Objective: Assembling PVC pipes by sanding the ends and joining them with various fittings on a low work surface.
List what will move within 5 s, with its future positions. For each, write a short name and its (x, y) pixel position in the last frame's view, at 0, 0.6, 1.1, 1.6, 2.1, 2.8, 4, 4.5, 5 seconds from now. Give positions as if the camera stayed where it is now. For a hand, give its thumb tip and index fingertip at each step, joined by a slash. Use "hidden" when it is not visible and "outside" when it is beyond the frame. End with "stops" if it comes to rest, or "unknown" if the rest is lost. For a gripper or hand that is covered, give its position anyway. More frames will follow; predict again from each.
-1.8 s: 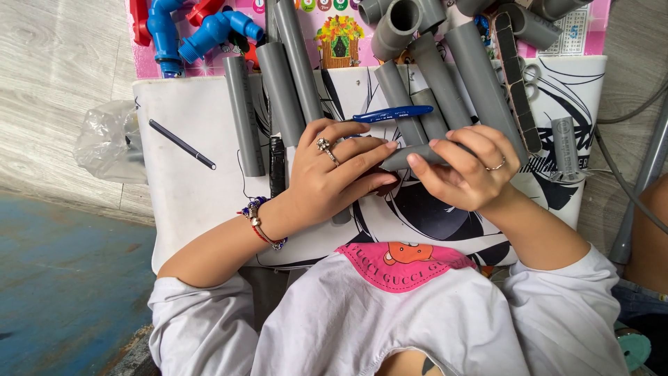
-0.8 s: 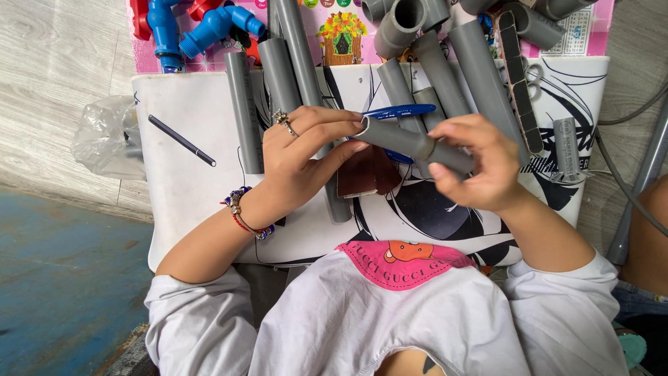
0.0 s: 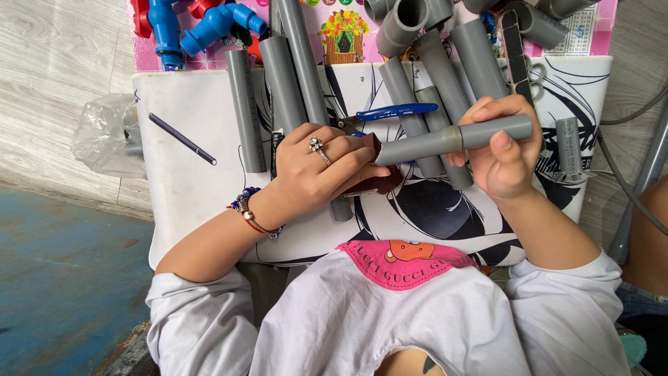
left hand: (387, 162)/(368, 158) (376, 156)/(370, 155) (375, 161)/(374, 173) (382, 157)/(410, 195) (389, 172)/(412, 205) (394, 198)/(407, 213) (396, 206)/(409, 218) (382, 211)/(406, 218) (383, 207)/(402, 219)
right hand: (504, 131)/(482, 120) (500, 134)/(481, 123) (500, 124)/(483, 112) (494, 114)/(480, 112) (473, 121)/(469, 120) (469, 125)/(468, 123) (468, 128)/(463, 117) stops

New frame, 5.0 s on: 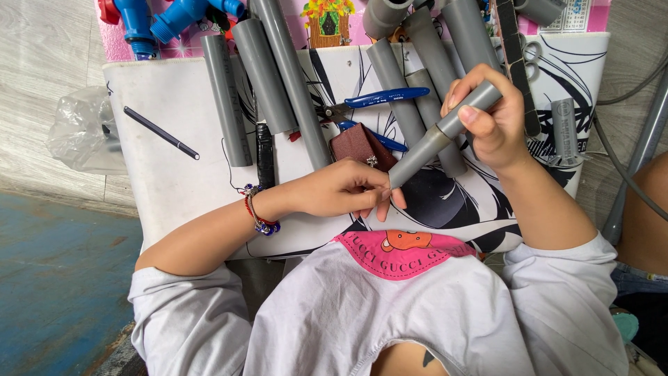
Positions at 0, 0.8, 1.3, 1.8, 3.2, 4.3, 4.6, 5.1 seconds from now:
grey PVC pipe with angled tip and joint: (443, 133) (447, 129) (505, 94) (500, 92) (487, 113) (477, 110) (482, 106) (471, 104)
folded reddish-brown sandpaper: (361, 147) (361, 147) (366, 159) (348, 140) (375, 141) (354, 138) (355, 139) (347, 134)
left hand: (377, 198)/(397, 210) (378, 193)/(396, 206) (373, 178)/(383, 151) (373, 173)/(377, 147) (388, 175)/(400, 157) (350, 143)/(343, 77) (354, 142)/(350, 83) (345, 131)/(341, 76)
right hand: (464, 114)/(458, 103) (471, 107)/(468, 97) (551, 68)/(540, 64) (547, 70)/(541, 64) (537, 115)/(544, 102) (514, 112)/(531, 89) (519, 107)/(538, 88) (511, 119)/(520, 79)

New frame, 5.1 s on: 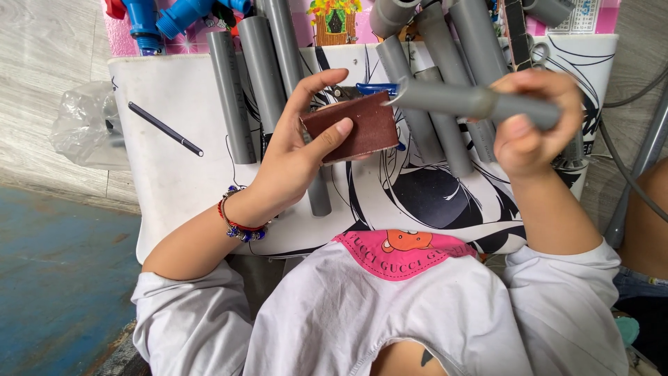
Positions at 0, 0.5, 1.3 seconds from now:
grey PVC pipe with angled tip and joint: (473, 102) (444, 104) (451, 106)
folded reddish-brown sandpaper: (351, 128) (340, 113) (344, 119)
left hand: (347, 128)/(344, 73) (341, 122)/(328, 77) (343, 126)/(338, 90)
right hand: (514, 117)/(522, 78) (436, 119)/(430, 91) (433, 113)/(440, 86)

